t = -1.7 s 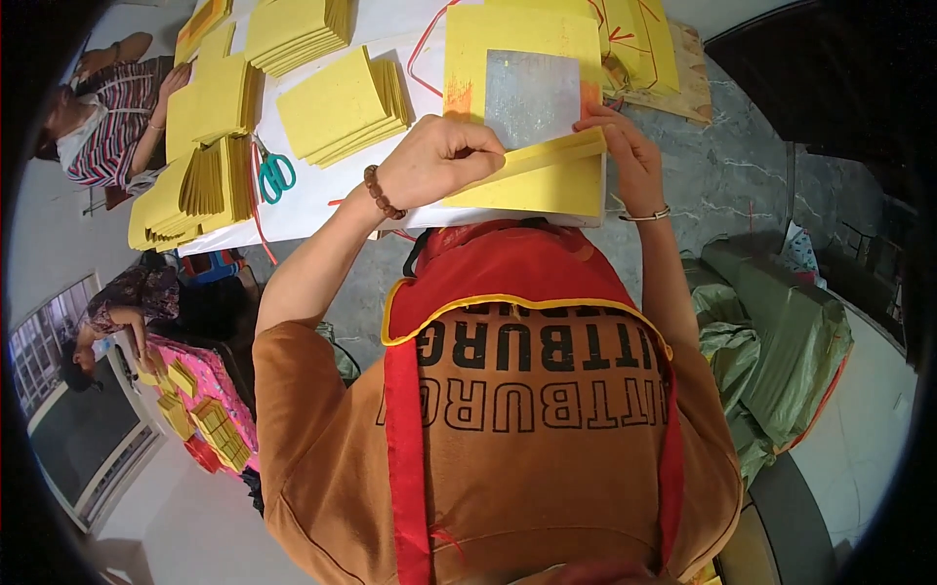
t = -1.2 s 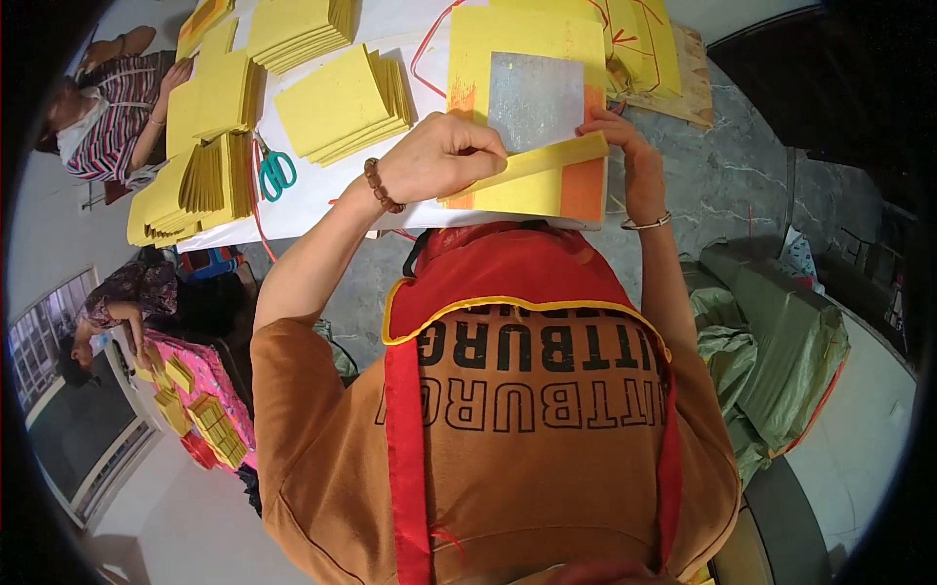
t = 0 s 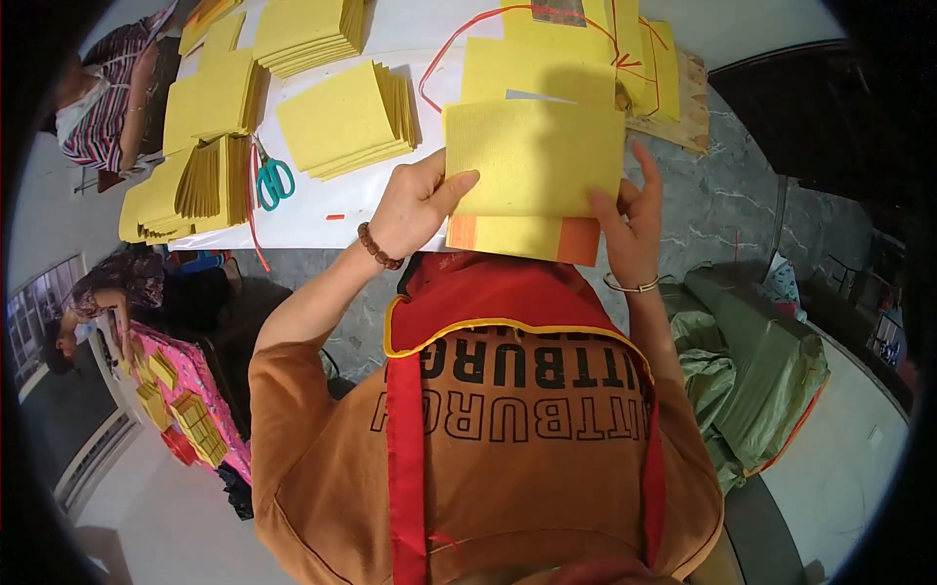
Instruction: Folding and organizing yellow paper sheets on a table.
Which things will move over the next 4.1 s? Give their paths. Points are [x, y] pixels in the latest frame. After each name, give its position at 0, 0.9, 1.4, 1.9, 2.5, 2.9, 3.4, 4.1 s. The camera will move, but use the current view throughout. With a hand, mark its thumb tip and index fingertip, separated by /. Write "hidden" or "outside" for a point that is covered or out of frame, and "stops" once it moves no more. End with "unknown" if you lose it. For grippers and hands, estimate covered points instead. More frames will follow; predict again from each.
bunch of yellow paper sheets: [533, 158] [529, 153] [527, 161] [524, 156] [352, 121] [355, 124] [338, 118] [338, 118]
left hand: [473, 178]/[470, 174] [549, 219]/[572, 152] [542, 226]/[556, 161] [541, 190]/[566, 150] [351, 145]/[367, 109] [368, 159]/[371, 112] [385, 157]/[393, 106] [496, 224]/[488, 215]
right hand: [599, 186]/[604, 162] [587, 180]/[594, 149] [538, 248]/[558, 183] [624, 189]/[613, 146] [611, 188]/[607, 165] [606, 184]/[603, 164] [605, 193]/[604, 170] [608, 180]/[597, 166]

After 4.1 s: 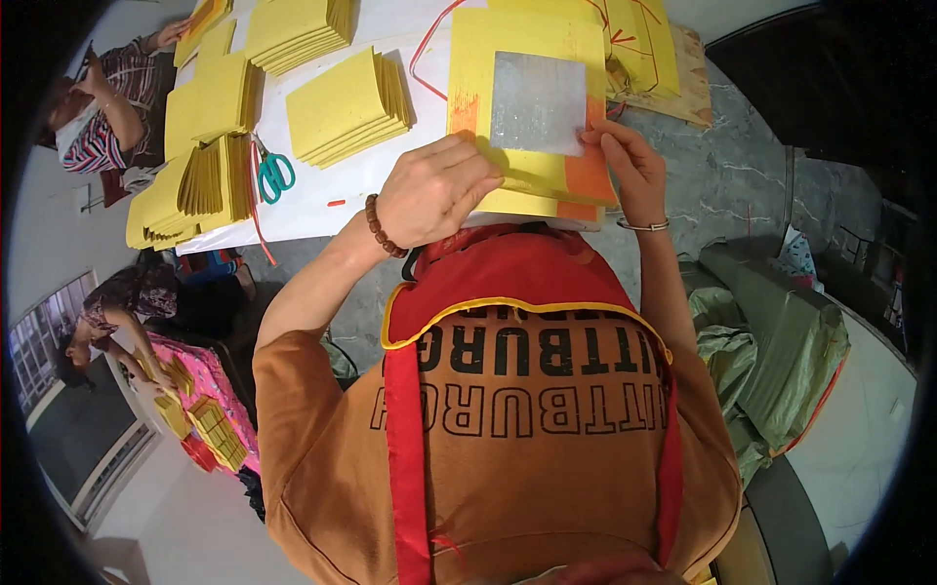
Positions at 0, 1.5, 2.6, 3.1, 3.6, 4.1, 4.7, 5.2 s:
bunch of yellow paper sheets: [530, 105] [524, 99] [527, 104] [526, 99] [531, 98] [534, 157] [526, 122] [527, 118]
left hand: [491, 187]/[483, 179] [480, 164]/[486, 169] [490, 215]/[518, 181] [488, 176]/[516, 172] [457, 148]/[506, 117] [477, 195]/[480, 172] [477, 133]/[438, 83] [553, 164]/[563, 110]
right hand: [605, 139]/[592, 126] [586, 176]/[583, 131] [589, 180]/[585, 134] [583, 186]/[577, 147] [593, 163]/[591, 148] [582, 205]/[580, 181] [583, 154]/[590, 126] [585, 148]/[593, 123]

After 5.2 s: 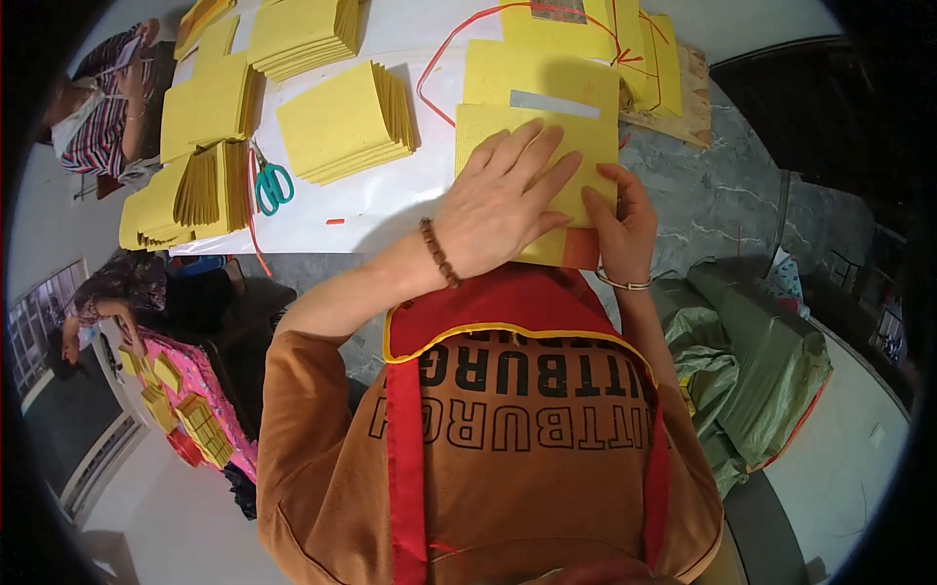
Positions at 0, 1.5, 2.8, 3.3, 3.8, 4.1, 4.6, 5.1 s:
tall stack of yellow foil-printed paper: [536, 164] [536, 164] [537, 144] [562, 146] [557, 166] stops
bunch of yellow paper sheets: [536, 165] [346, 126] [324, 121] stops
left hand: [557, 212]/[572, 159] [359, 154]/[366, 120] [453, 155]/[474, 143] [479, 154]/[502, 135] [442, 111]/[471, 96] [497, 207]/[506, 177] [509, 249]/[523, 224] [504, 194]/[504, 199]
right hand: [589, 191]/[598, 166] [648, 187]/[648, 164] unknown

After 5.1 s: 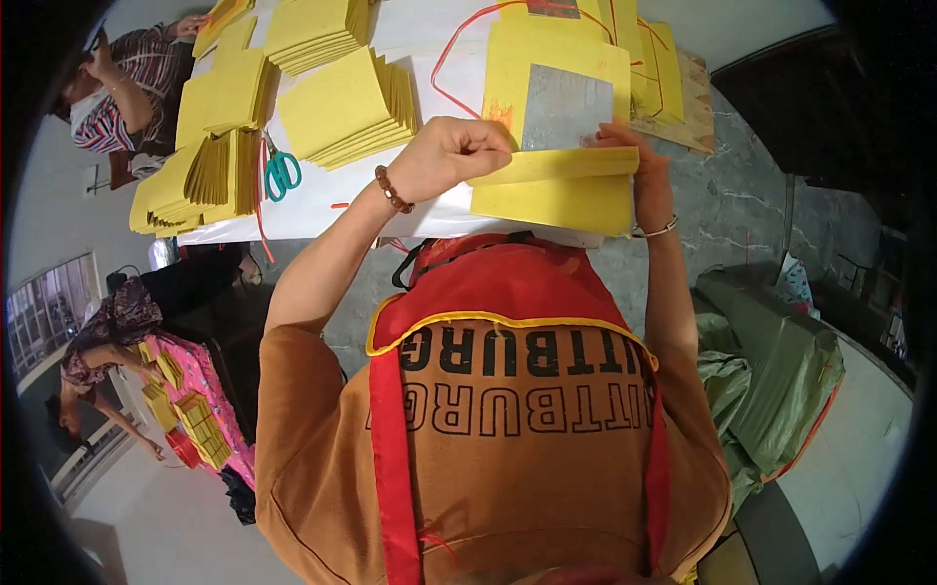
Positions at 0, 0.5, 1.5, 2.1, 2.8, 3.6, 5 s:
bunch of yellow paper sheets: [559, 117] [557, 112] [558, 110] [564, 103] [556, 135] [551, 136] [535, 145]
left hand: [504, 160]/[504, 166] [503, 153]/[503, 161] [517, 202]/[535, 177] [501, 146]/[529, 118] [494, 178]/[497, 153] [490, 162]/[463, 97] [574, 192]/[592, 149]
right hand: [663, 153]/[598, 132] [629, 158]/[605, 123] [608, 161]/[604, 135] [614, 156]/[615, 135] [603, 182]/[611, 156] [593, 179]/[596, 162] [695, 178]/[646, 150]

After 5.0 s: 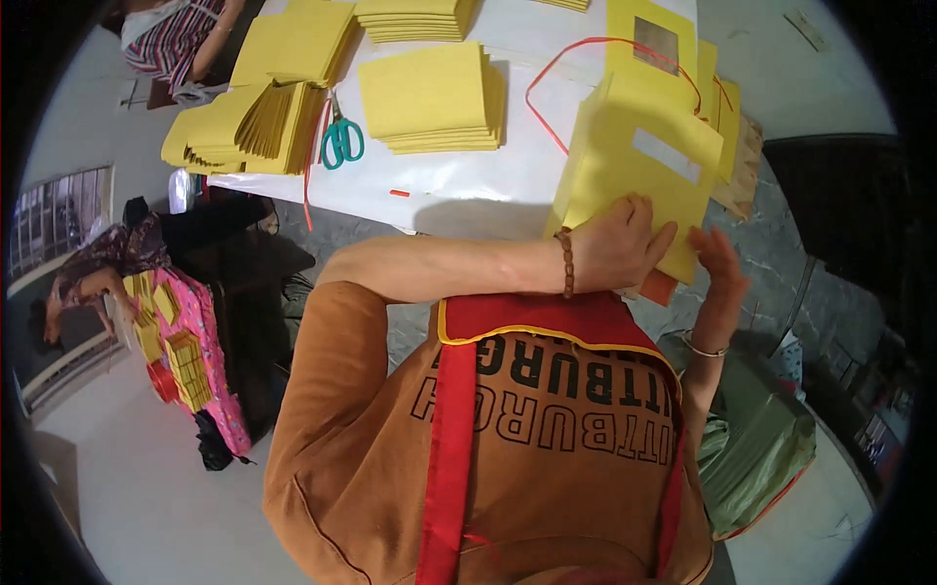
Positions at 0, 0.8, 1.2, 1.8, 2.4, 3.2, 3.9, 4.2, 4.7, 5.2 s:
tall stack of yellow foil-printed paper: [637, 190] [637, 190] [637, 190] [627, 185] [637, 184] [618, 182] [642, 187] [640, 187] [655, 189] [657, 192]
bunch of yellow paper sheets: [630, 212] [438, 107] [434, 98] [435, 89] stops
left hand: [640, 254]/[668, 221] [446, 148]/[455, 110] [438, 146]/[454, 89] [546, 157]/[564, 154] [562, 131]/[565, 119] [550, 146]/[570, 145] [571, 152]/[581, 144] [575, 171]/[586, 162] [557, 155]/[562, 128] [593, 180]/[581, 142]
right hand: [744, 272]/[708, 230] [737, 244]/[718, 218] [717, 233]/[718, 213] [693, 228]/[669, 204] [672, 241]/[668, 228] [672, 191]/[662, 183] [699, 191]/[674, 172] [683, 214]/[670, 193] [735, 214]/[731, 182] [741, 223]/[730, 180]

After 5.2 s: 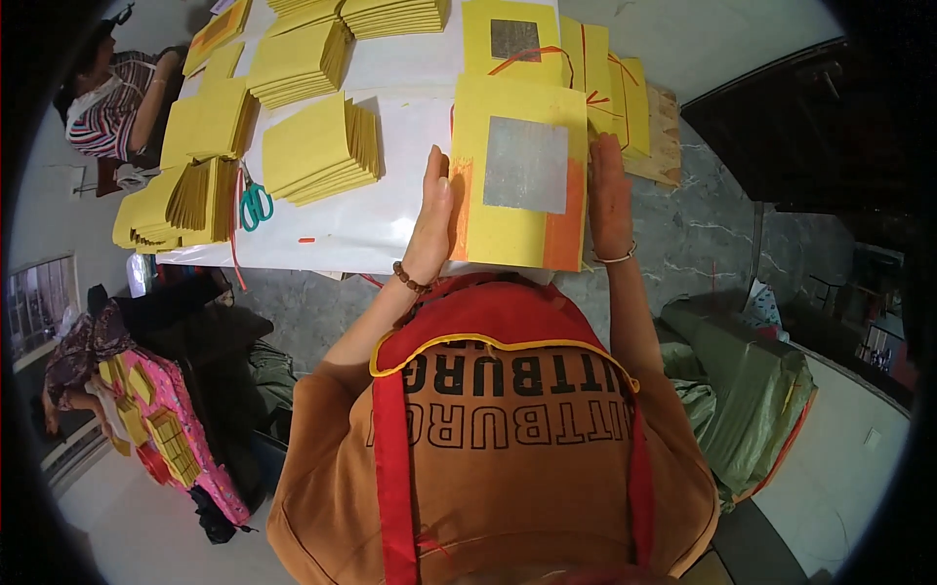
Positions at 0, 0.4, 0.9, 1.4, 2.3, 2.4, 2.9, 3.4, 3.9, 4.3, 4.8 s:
bunch of yellow paper sheets: hidden hidden [519, 171] [521, 166] [517, 153] [516, 158] [524, 157] [521, 161] [524, 200] [515, 182] [512, 181]
left hand: [446, 180]/[442, 152] [431, 188]/[433, 159] [488, 256]/[493, 229] [480, 224]/[475, 221] [472, 198]/[474, 204] [466, 193]/[481, 189] [476, 220]/[478, 180] [471, 219]/[484, 177] [468, 233]/[467, 223] [463, 202]/[461, 199] [466, 200]/[446, 164]
right hand: [621, 174]/[604, 138] [593, 202]/[585, 154] [569, 209]/[559, 204] [595, 189]/[561, 199] [567, 205]/[557, 183] [559, 203]/[559, 181] [567, 199]/[566, 178] [556, 205]/[564, 193] [567, 246]/[567, 226] [567, 213]/[573, 182] [561, 201]/[563, 176]

